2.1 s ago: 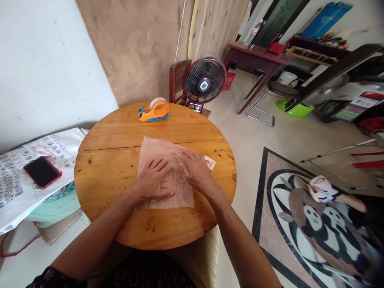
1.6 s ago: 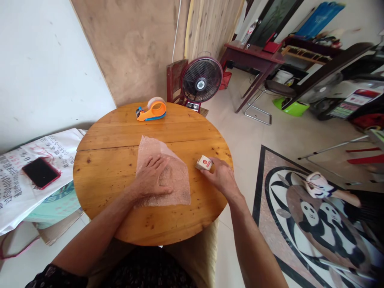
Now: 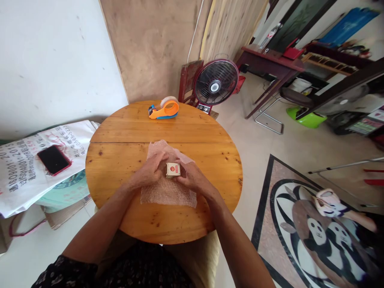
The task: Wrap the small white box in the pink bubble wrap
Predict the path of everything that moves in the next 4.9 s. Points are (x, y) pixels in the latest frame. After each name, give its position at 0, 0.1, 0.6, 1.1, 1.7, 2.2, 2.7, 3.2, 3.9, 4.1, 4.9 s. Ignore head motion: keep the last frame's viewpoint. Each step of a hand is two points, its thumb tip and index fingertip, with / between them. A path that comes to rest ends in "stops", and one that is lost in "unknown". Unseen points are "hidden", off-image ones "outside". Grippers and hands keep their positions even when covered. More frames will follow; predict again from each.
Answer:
pink bubble wrap sheet: (169, 177) (169, 177) (169, 177) (169, 177) (169, 177) (171, 166) (172, 160) (173, 164) (173, 169) (173, 167) (168, 166)
left hand: (158, 172)/(170, 154) (158, 171)/(171, 157) (158, 171)/(171, 157) (157, 170)/(169, 156) (157, 203)/(167, 193) (168, 183)/(169, 185) (170, 168)/(169, 168) (169, 169)/(170, 173) (169, 170)/(170, 173) (169, 170)/(169, 173) (160, 166)/(157, 164)
right hand: (176, 177)/(169, 166) (176, 176)/(170, 167) (175, 178)/(169, 163) (176, 178)/(170, 163) (176, 174)/(171, 157) (178, 158)/(171, 149) (179, 170)/(174, 162) (179, 169)/(179, 170) (182, 170)/(181, 173) (181, 169)/(179, 169) (174, 174)/(173, 174)

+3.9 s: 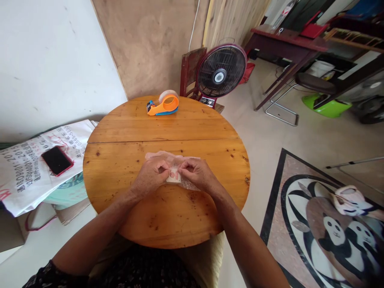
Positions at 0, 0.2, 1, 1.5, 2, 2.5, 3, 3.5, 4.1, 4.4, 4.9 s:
pink bubble wrap sheet: (172, 169) (172, 166) (167, 166) (164, 167) (165, 164) (168, 162) (172, 162) (180, 166) (179, 163) (175, 158) (172, 158)
left hand: (167, 170)/(169, 174) (168, 170)/(167, 173) (157, 167)/(154, 164) (152, 173)/(141, 178) (155, 172)/(148, 165) (168, 169)/(162, 170) (170, 177)/(172, 175) (172, 176)/(172, 177) (174, 175)/(174, 176) (174, 175)/(176, 174) (169, 176)/(175, 168)
right hand: (181, 170)/(181, 173) (180, 169)/(178, 169) (173, 174)/(172, 174) (172, 176)/(172, 176) (170, 176)/(171, 174) (171, 174)/(171, 174) (175, 175)/(173, 167) (192, 174)/(201, 160) (187, 171)/(186, 168) (180, 168)/(179, 166) (178, 176)/(174, 163)

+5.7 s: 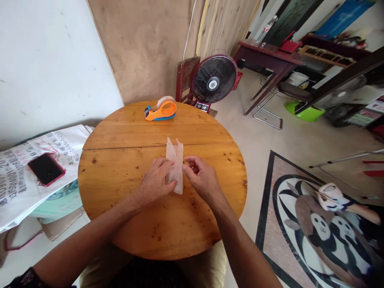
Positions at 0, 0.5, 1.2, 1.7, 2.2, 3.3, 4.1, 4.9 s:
pink bubble wrap sheet: (175, 166) (176, 168) (178, 170) (177, 168) (176, 166) (176, 166) (172, 183) (172, 188)
left hand: (172, 180)/(175, 166) (174, 181)/(180, 161) (175, 179)/(182, 160) (176, 180)/(183, 172) (175, 180)/(184, 171) (177, 179)/(180, 174) (173, 181)/(173, 178) (163, 188)/(174, 176)
right hand: (183, 166)/(182, 159) (184, 150)/(184, 156) (178, 160)/(174, 157) (182, 151)/(185, 152) (176, 147)/(179, 151) (178, 149)/(184, 153) (178, 190)/(177, 192) (177, 198)/(168, 198)

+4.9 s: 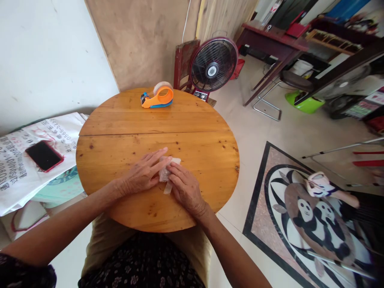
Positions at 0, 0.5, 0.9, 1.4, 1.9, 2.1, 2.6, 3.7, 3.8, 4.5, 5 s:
small white box: (167, 172) (168, 172) (170, 168) (171, 164) (169, 163) (170, 163) (170, 163) (166, 161) stops
pink bubble wrap sheet: (168, 171) (169, 172) (170, 165) (171, 162) (169, 163) (170, 163) (169, 162) (167, 160) stops
left hand: (160, 172)/(171, 160) (164, 171)/(173, 161) (170, 158)/(170, 164) (170, 160)/(171, 151) (168, 158)/(170, 155) (168, 157)/(170, 155) (168, 155)/(169, 156) (165, 153)/(168, 154) (166, 153)/(168, 155) (167, 154)/(167, 150) (165, 154)/(166, 150)
right hand: (173, 180)/(164, 180) (174, 178)/(167, 177) (171, 166)/(172, 159) (170, 161)/(171, 156) (171, 159)/(168, 155) (172, 158)/(167, 154) (171, 151)/(170, 154) (171, 165)/(165, 158) (171, 165)/(165, 158) (169, 166)/(170, 154) (170, 163)/(167, 156)

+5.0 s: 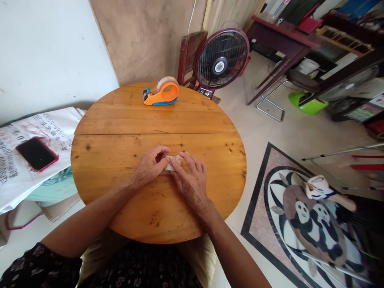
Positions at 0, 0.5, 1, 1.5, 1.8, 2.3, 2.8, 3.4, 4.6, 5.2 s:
left hand: (168, 158)/(169, 154) (169, 158)/(169, 152) (161, 152)/(161, 149) (170, 165)/(171, 165) (172, 168)/(172, 166) (171, 168)/(172, 165) stops
right hand: (173, 169)/(170, 161) (183, 172)/(180, 167) (187, 174)/(183, 168) (186, 154)/(184, 148) (174, 147)/(173, 138) (178, 148)/(173, 143) (177, 159)/(172, 156) (183, 172)/(170, 166) (181, 169)/(173, 160) (190, 176)/(180, 167)

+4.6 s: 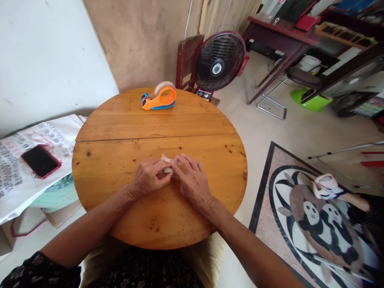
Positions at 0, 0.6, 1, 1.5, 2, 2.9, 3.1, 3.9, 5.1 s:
left hand: (170, 170)/(171, 168) (170, 172)/(171, 166) (159, 165)/(161, 162) (153, 157)/(155, 159) (167, 171)/(169, 168) stops
right hand: (180, 172)/(172, 163) (189, 179)/(179, 170) (190, 179)/(185, 170) (193, 178)/(189, 172) (176, 154)/(175, 144) (177, 148)/(173, 137) (172, 150)/(170, 139) (176, 148)/(172, 148) (179, 170)/(170, 167)

